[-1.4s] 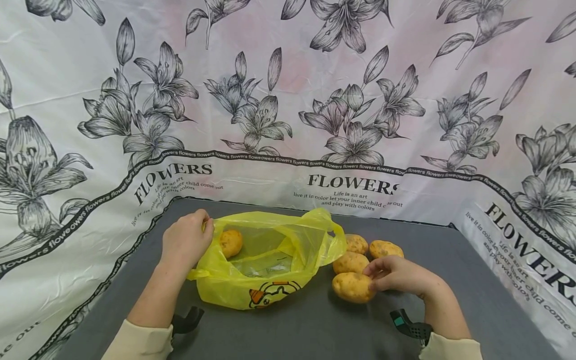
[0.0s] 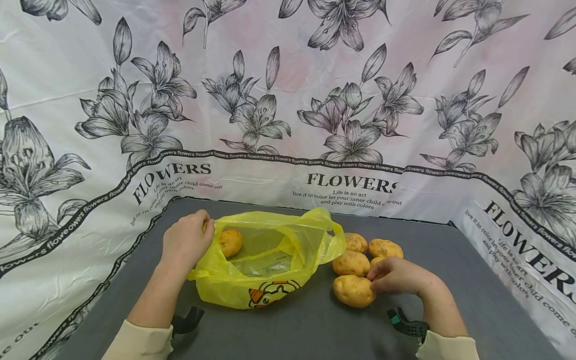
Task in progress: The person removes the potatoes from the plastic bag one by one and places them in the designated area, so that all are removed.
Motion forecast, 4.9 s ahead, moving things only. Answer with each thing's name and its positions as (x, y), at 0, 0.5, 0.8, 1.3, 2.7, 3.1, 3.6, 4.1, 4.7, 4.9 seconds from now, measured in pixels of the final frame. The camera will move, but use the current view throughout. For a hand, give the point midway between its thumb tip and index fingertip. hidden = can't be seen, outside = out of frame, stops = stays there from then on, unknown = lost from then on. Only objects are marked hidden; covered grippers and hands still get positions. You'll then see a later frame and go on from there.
right hand: (373, 283) (374, 281) (374, 279) (375, 280) (373, 283) (374, 279) (367, 266) (362, 251) (344, 246) (338, 247)

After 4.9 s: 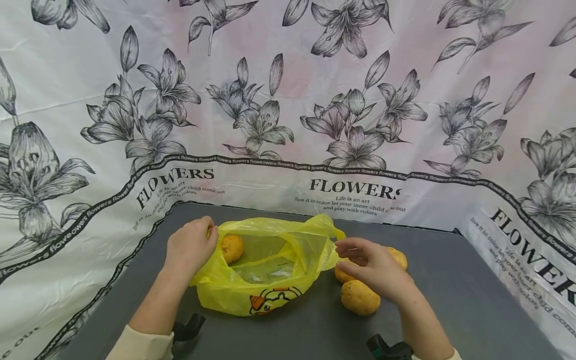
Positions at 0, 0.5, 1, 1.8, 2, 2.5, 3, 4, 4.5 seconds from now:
right hand: (340, 254) (323, 258) (306, 257) (277, 260) (272, 260) (263, 258) (250, 258) (232, 259) (233, 256)

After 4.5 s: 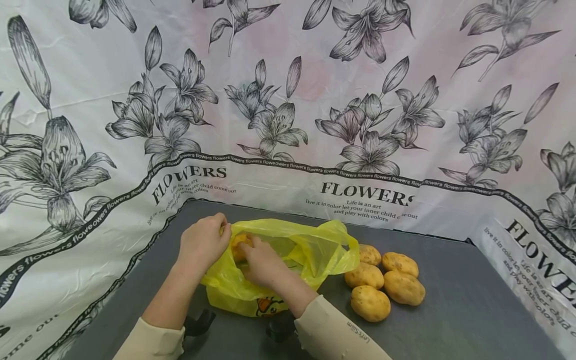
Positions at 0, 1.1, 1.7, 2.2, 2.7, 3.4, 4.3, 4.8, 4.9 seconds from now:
yellow potato: (241, 247) (251, 255) (253, 256) (257, 261) (261, 264) (273, 260) (285, 264) (293, 265) (295, 265)
right hand: (245, 256) (256, 256) (259, 253) (267, 258) (274, 259) (284, 256) (299, 259) (309, 260) (311, 261)

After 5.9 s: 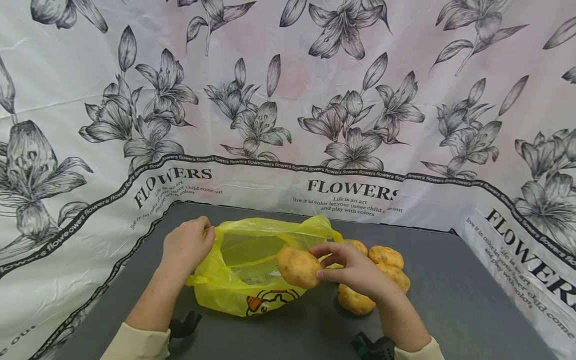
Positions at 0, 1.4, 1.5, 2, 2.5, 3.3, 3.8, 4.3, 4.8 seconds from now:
yellow potato: (299, 267) (347, 267) (351, 266) (373, 264) (393, 278) (405, 300) (404, 311) stops
right hand: (317, 261) (367, 260) (372, 259) (394, 257) (412, 266) (423, 285) (419, 295) stops

